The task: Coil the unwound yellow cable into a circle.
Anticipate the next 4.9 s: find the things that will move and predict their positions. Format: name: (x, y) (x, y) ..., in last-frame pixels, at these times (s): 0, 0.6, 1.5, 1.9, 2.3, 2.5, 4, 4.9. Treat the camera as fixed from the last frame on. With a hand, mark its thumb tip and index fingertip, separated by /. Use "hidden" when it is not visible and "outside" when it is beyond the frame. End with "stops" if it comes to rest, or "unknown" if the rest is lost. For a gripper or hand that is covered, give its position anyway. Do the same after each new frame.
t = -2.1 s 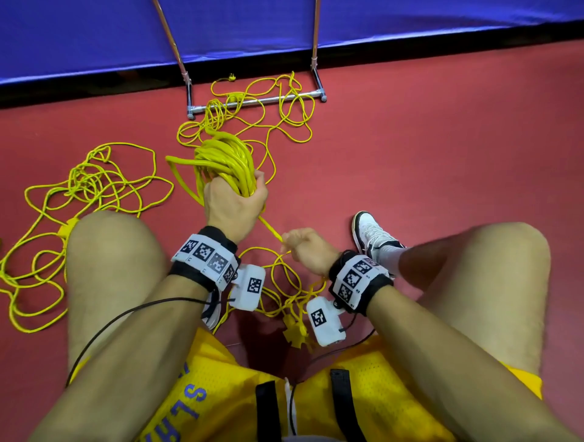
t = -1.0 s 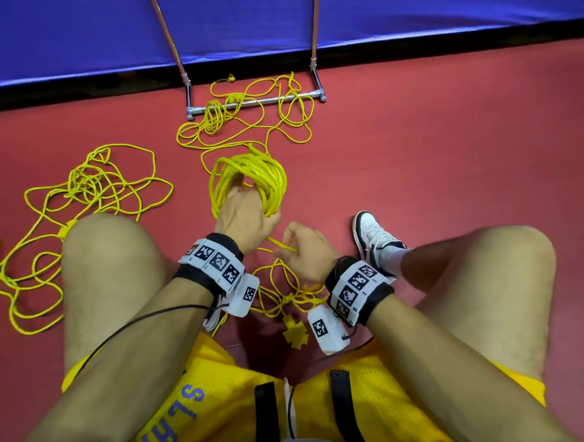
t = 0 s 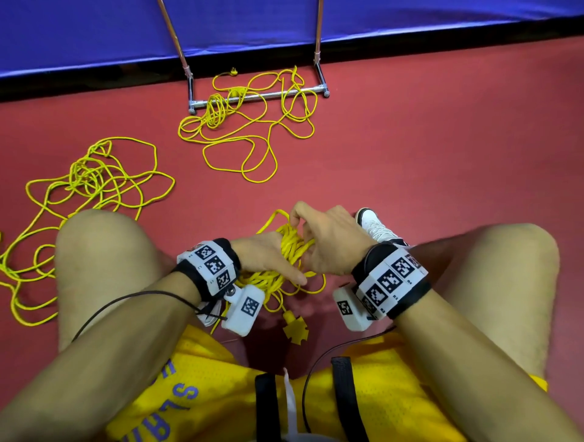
yellow extension cable: (285, 253) (275, 233) (256, 197) (255, 210) (216, 201) (236, 210) (222, 204) (226, 208)
left hand: (313, 279)/(291, 269) (274, 234)/(281, 230) (262, 189)/(266, 185) (263, 205)/(263, 195) (227, 192)/(223, 194) (248, 211)/(248, 200) (232, 199)/(231, 194) (238, 203)/(236, 198)
right hand: (307, 252)/(293, 222) (310, 203)/(324, 202) (312, 230)/(324, 234) (350, 154)/(346, 151) (307, 226)/(319, 230) (349, 173)/(350, 172) (338, 188)/(349, 192) (324, 235)/(328, 238)

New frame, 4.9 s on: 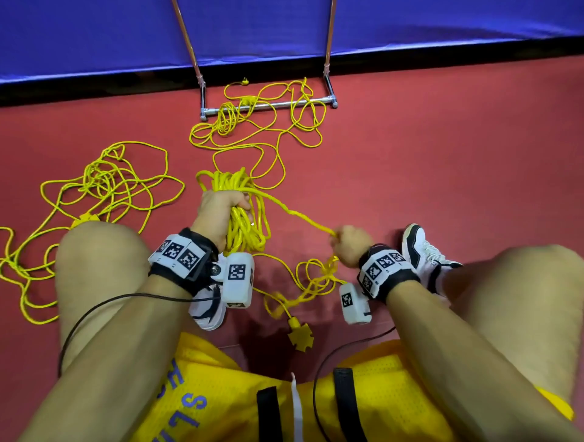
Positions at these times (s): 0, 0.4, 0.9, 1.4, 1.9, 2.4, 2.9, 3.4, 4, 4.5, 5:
yellow extension cable: (240, 212) (256, 218) (289, 253) (239, 183) (218, 169) (270, 203) (290, 261) (290, 240) (269, 217) (300, 247) (262, 185)
left hand: (254, 208)/(251, 203) (267, 212)/(269, 209) (300, 231)/(298, 248) (215, 152)/(233, 156) (249, 159)/(232, 179) (294, 229)/(276, 226) (302, 274)/(298, 271) (302, 234)/(300, 231) (289, 211)/(272, 219) (304, 250)/(309, 245) (237, 165)/(269, 151)
right hand: (333, 241)/(336, 245) (326, 237)/(329, 242) (336, 187)/(343, 217) (306, 256)/(325, 265) (316, 251)/(300, 269) (304, 233)/(326, 239) (385, 173)/(391, 200) (316, 237)/(314, 213) (317, 227)/(328, 222) (358, 175)/(374, 189) (314, 263)/(323, 264)

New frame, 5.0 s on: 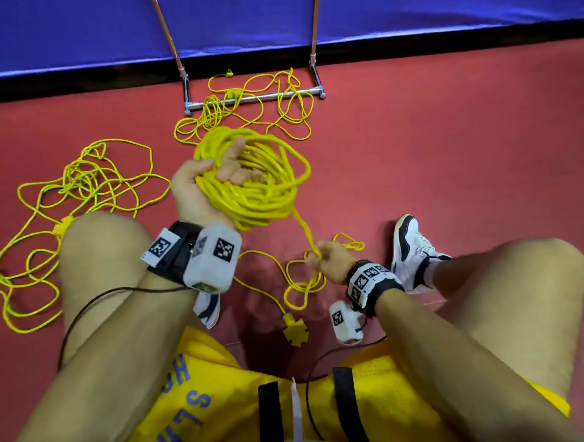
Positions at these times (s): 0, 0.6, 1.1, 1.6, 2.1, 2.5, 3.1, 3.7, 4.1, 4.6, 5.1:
yellow extension cable: (248, 182) (219, 167) (242, 213) (285, 257) (291, 243) (298, 223) (249, 186) (243, 181) (259, 192) (254, 194) (249, 188)
left hand: (219, 162)/(253, 146) (257, 185)/(231, 196) (273, 234)/(241, 233) (291, 276)/(283, 272) (294, 230)/(298, 229) (279, 191)/(295, 197) (222, 158)/(236, 162) (226, 159)/(236, 163) (258, 177)/(258, 176) (247, 173)/(253, 175) (241, 171)/(247, 173)
right hand: (305, 259)/(315, 260) (307, 224)/(292, 256) (387, 160)/(397, 193) (354, 192)/(371, 185) (320, 218)/(323, 221) unknown

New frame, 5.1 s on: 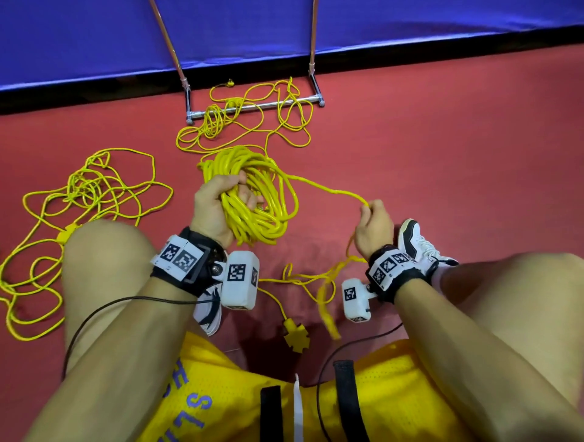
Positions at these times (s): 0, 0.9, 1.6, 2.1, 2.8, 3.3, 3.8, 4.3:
yellow extension cable: (249, 194) (219, 182) (268, 220) (294, 267) (260, 224) (279, 241) (223, 206) (263, 216)
left hand: (241, 178)/(247, 180) (215, 158)/(216, 166) (282, 251)/(264, 244) (308, 272)/(308, 269) (252, 212)/(253, 209) (273, 227)/(274, 223) (221, 191)/(213, 196) (259, 200)/(253, 199)
right hand: (366, 208)/(363, 215) (322, 265)/(324, 265) (311, 251)/(302, 245) (313, 231)/(319, 219) (332, 228)/(321, 228) (302, 241)/(306, 238) (337, 204)/(347, 229) (320, 252)/(311, 224)

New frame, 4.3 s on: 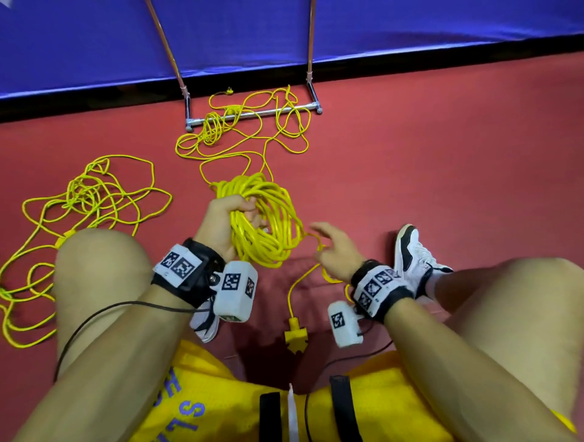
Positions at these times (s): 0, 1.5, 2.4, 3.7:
yellow extension cable: (260, 221) (218, 197) (254, 207) (287, 266)
left hand: (255, 205)/(249, 205) (206, 186)/(201, 188) (230, 183)/(252, 177) (305, 268)/(303, 267)
right hand: (316, 257)/(308, 229) (297, 246)/(296, 256) (301, 261)/(320, 281) (319, 234)/(322, 227)

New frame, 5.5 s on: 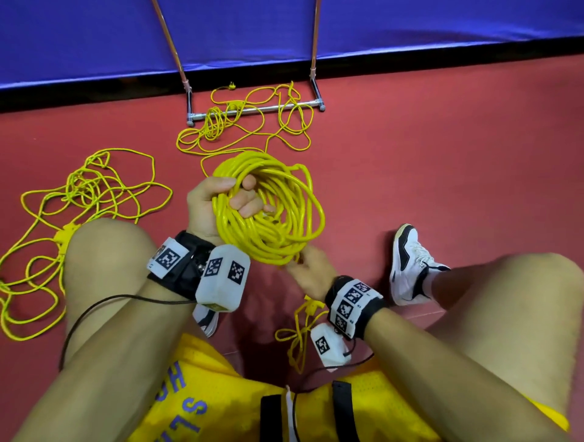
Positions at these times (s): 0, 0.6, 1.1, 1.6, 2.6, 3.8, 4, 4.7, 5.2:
yellow extension cable: (266, 210) (223, 188) (239, 198) (275, 233) (196, 177) (297, 256) (276, 229) (263, 203) (213, 178)
left hand: (237, 179)/(252, 182) (192, 165)/(197, 172) (220, 178)/(224, 182) (250, 203)/(265, 209) (224, 173)/(214, 193) (298, 247)/(301, 247) (257, 206)/(270, 205) (233, 184)/(245, 184) (193, 145)/(201, 150)
right hand: (282, 258)/(284, 262) (307, 252)/(308, 252) (380, 219)/(392, 229) (290, 247)/(289, 233) (297, 271)/(293, 268) (326, 208)/(324, 199) (330, 233)/(335, 230) (357, 209)/(353, 216) (312, 284)/(313, 286)

